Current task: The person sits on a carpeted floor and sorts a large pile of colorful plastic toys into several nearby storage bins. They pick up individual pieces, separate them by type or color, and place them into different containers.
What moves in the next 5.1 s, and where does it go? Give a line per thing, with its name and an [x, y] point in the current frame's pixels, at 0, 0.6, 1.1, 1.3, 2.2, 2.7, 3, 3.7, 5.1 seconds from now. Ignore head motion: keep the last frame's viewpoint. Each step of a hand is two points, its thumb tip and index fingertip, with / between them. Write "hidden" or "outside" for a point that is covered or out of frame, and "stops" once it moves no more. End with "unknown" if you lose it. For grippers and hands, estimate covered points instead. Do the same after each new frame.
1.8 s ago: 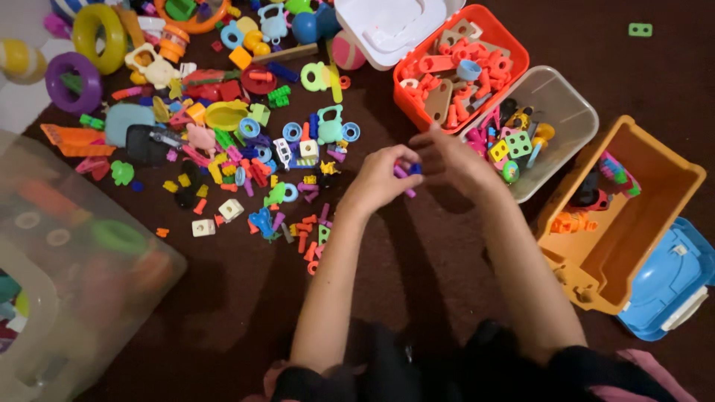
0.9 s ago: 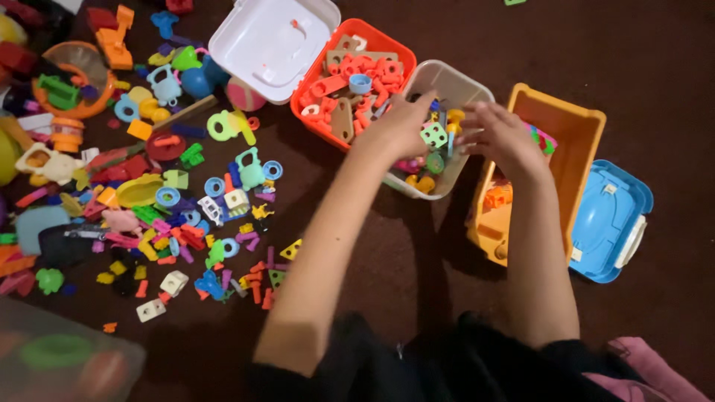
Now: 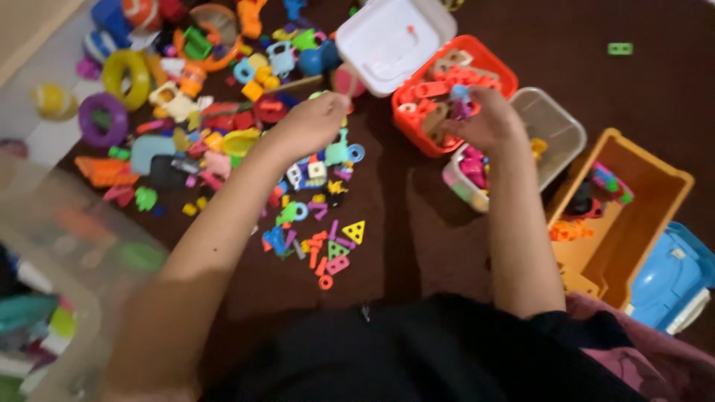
yellow triangle plate: [354, 232] [344, 221] [340, 209] [337, 219] [452, 169] [510, 144] stops
green triangle plate: [336, 250] [336, 250] [317, 223] [335, 209] [480, 125] [492, 125] stops
pink plate with holes: [337, 265] [323, 253] [307, 241] [311, 231] hidden hidden hidden hidden hidden
bunch of orange and purple bolts: [320, 246] [320, 246] [320, 246] [320, 246] [320, 246] [302, 231] [307, 202] [303, 192] [411, 82]
light blue toy wheel: [299, 211] [299, 211] [299, 211] [299, 211] [299, 211] [299, 211] [299, 211] [287, 187] [350, 166]
light green toy piece: [287, 213] [287, 213] [287, 213] [287, 213] [287, 213] [287, 213] [287, 213] [274, 192] [268, 198]
left hand: [347, 101]/[344, 110] [336, 266]/[316, 244] [313, 227]/[313, 224] [314, 218]/[316, 211] [287, 223]/[289, 215] [284, 232]/[275, 223] [281, 235]/[274, 227] [286, 210]/[282, 192] [312, 189]/[320, 180]
right hand: [475, 90]/[462, 93] [345, 231]/[345, 209] [343, 199]/[339, 195] [335, 195]/[324, 203] [439, 138]/[467, 111] [294, 259]/[291, 214] [305, 227]/[299, 206] [309, 209]/[298, 195] [343, 163]/[335, 146]

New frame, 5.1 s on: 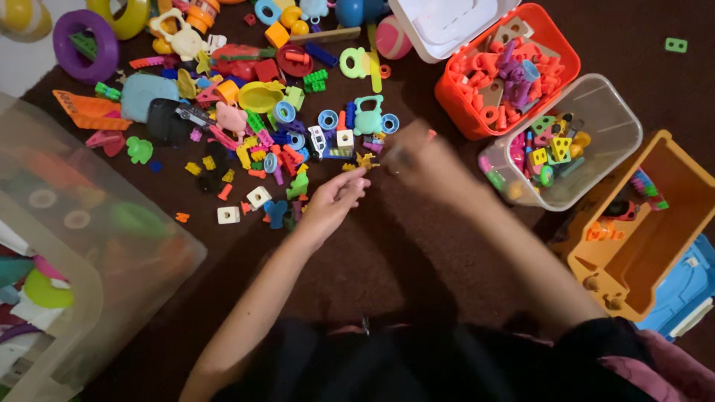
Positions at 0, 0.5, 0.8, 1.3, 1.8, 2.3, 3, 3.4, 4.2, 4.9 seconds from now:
cream cube with hole: [228, 214] [228, 214] [228, 214] [240, 213] [251, 211] [262, 209] [368, 175] [564, 48] [542, 38] [548, 41]
cream cube with hole: [259, 198] [259, 198] [259, 198] [259, 198] [256, 198] [261, 184] [370, 156] [576, 33] hidden hidden
cream cube with hole: [345, 138] [345, 138] [345, 138] [345, 138] [345, 138] [350, 145] [390, 153] [588, 28] hidden hidden
light blue toy wheel: [393, 160] [527, 80] stops
light blue toy wheel: [389, 124] [389, 124] [394, 124] [501, 59] [518, 27] stops
left hand: [357, 185]/[363, 174] [320, 194]/[323, 180] [314, 199]/[318, 185] [237, 194]/[238, 183] [257, 212]/[250, 187] [257, 195]/[265, 183] [320, 186]/[324, 174] [315, 200]/[319, 187] [238, 204]/[242, 190] [226, 182]/[190, 161]
right hand: [399, 161]/[392, 140] [440, 132]/[433, 106] [402, 151]/[392, 130] [497, 88]/[494, 91] [371, 143]/[360, 121] [346, 153]/[339, 137] [400, 128]/[370, 140] [622, 3]/[599, 6] [565, 14]/[551, 36] [361, 124]/[357, 110]

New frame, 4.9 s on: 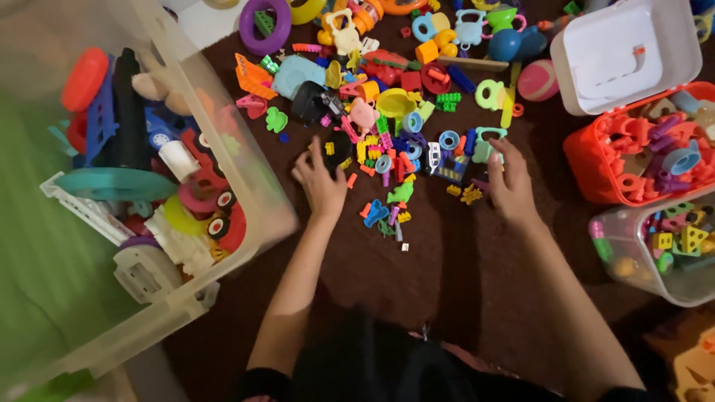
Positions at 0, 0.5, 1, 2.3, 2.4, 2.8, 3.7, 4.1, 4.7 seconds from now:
large black wheel: hidden hidden hidden [515, 207] [515, 207] [515, 207] [515, 207] [515, 207] [589, 216]
small blue brick: hidden hidden hidden [419, 183] [434, 190] [456, 184] outside outside outside
bunch of small yellow bricks: hidden hidden [452, 189] [466, 196] [475, 195] [503, 212] outside [711, 246] [711, 246]
left hand: [338, 171]/[317, 143] [423, 200]/[424, 176] [396, 167]/[401, 156] [442, 181]/[435, 182] [450, 190]/[444, 180] [474, 191]/[469, 184] [562, 175]/[571, 178] [506, 197]/[512, 187] [495, 204]/[493, 191]
right hand: [495, 156]/[492, 141] [437, 179]/[441, 162] [475, 181]/[474, 166] [463, 209]/[467, 184] [469, 207]/[478, 184] [538, 211]/[516, 194] outside outside [576, 229]/[613, 207]

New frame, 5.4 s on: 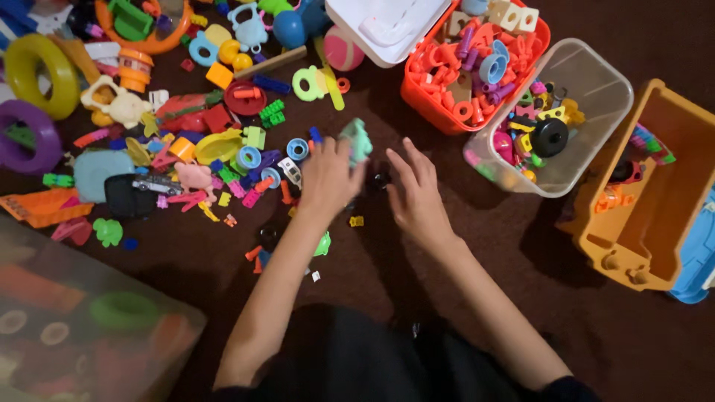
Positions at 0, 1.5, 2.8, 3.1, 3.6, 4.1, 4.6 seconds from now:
mint green teether: [355, 142] hidden [491, 142] stops
small black wheel: [379, 180] [535, 135] hidden hidden hidden hidden hidden
spiky yellow toy piece: hidden [340, 195] [340, 195] [340, 195] [340, 195] [331, 197] [346, 228]
left hand: [366, 161]/[350, 144] [343, 150]/[346, 142] [357, 203]/[376, 191] [340, 212]/[354, 204] [302, 204]/[302, 194] [334, 222]/[324, 218] [325, 226]/[323, 223]
right hand: [393, 188]/[395, 151] [566, 144]/[548, 123] [375, 204]/[367, 177] [384, 180]/[362, 180] [376, 159]/[375, 141] [335, 209]/[326, 186] [352, 236]/[341, 218]

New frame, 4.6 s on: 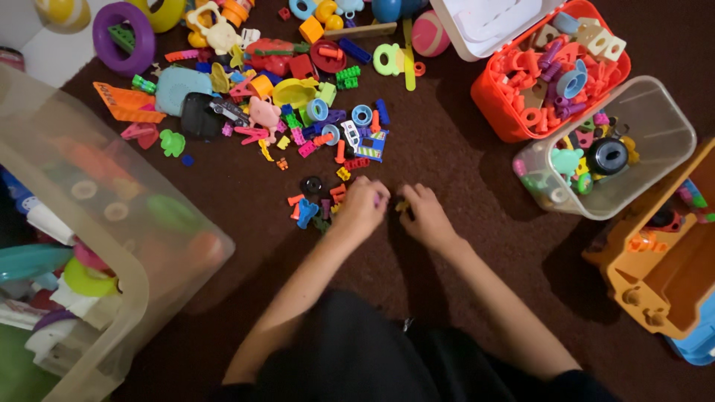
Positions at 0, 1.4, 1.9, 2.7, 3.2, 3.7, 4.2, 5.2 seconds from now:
spiky yellow toy piece: [401, 205] [583, 162] hidden hidden hidden hidden hidden hidden
bunch of orange bolts: [295, 204] [340, 190] [322, 179] [310, 198] [304, 187] [318, 151] [442, 117] hidden
left hand: [385, 196]/[383, 193] [346, 188]/[342, 179] [325, 179]/[330, 172] [316, 204]/[304, 194] [297, 183]/[305, 181] [319, 156]/[323, 149] [446, 107]/[453, 107] [583, 35]/[565, 52]
right hand: [405, 214]/[401, 193] [392, 187]/[385, 179] [358, 192]/[361, 182] [331, 211]/[339, 199] [351, 209]/[352, 208] [356, 197]/[359, 196] [587, 49]/[583, 51] [613, 49]/[580, 45]

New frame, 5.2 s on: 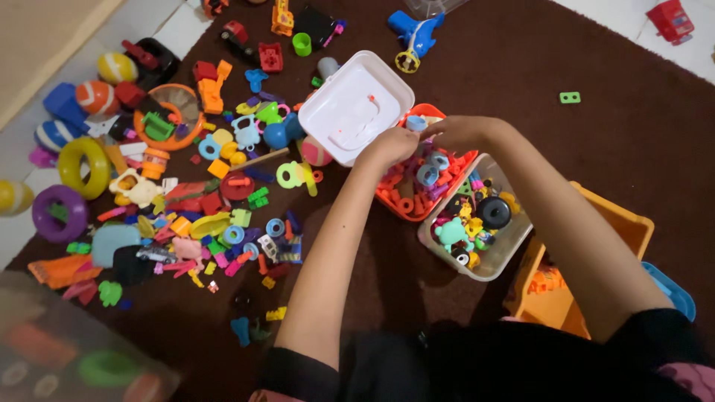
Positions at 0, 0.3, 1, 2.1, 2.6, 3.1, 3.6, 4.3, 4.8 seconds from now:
small black wheel: [241, 301] [241, 301] [241, 301] [282, 270] [338, 252] hidden hidden hidden hidden
light green toy piece: hidden hidden hidden [324, 263] [347, 249] [475, 201] stops
light blue toy wheel: [275, 228] [275, 228] [275, 228] [275, 228] [275, 228] [275, 228] [289, 231] [309, 235] [307, 258]
left hand: [418, 134]/[414, 145] [378, 147]/[376, 154] [219, 308]/[218, 294] [325, 262]/[289, 254] [357, 252]/[351, 242] [461, 195]/[459, 184] [323, 228]/[290, 193] [309, 240]/[305, 227] [306, 263]/[296, 252]
right hand: [436, 144]/[417, 142] [416, 141]/[400, 132] [243, 334]/[252, 291] [376, 185]/[391, 183] [469, 201]/[478, 213] [470, 194]/[468, 191] [460, 195]/[470, 179] [364, 224]/[353, 219] [347, 239]/[330, 229]

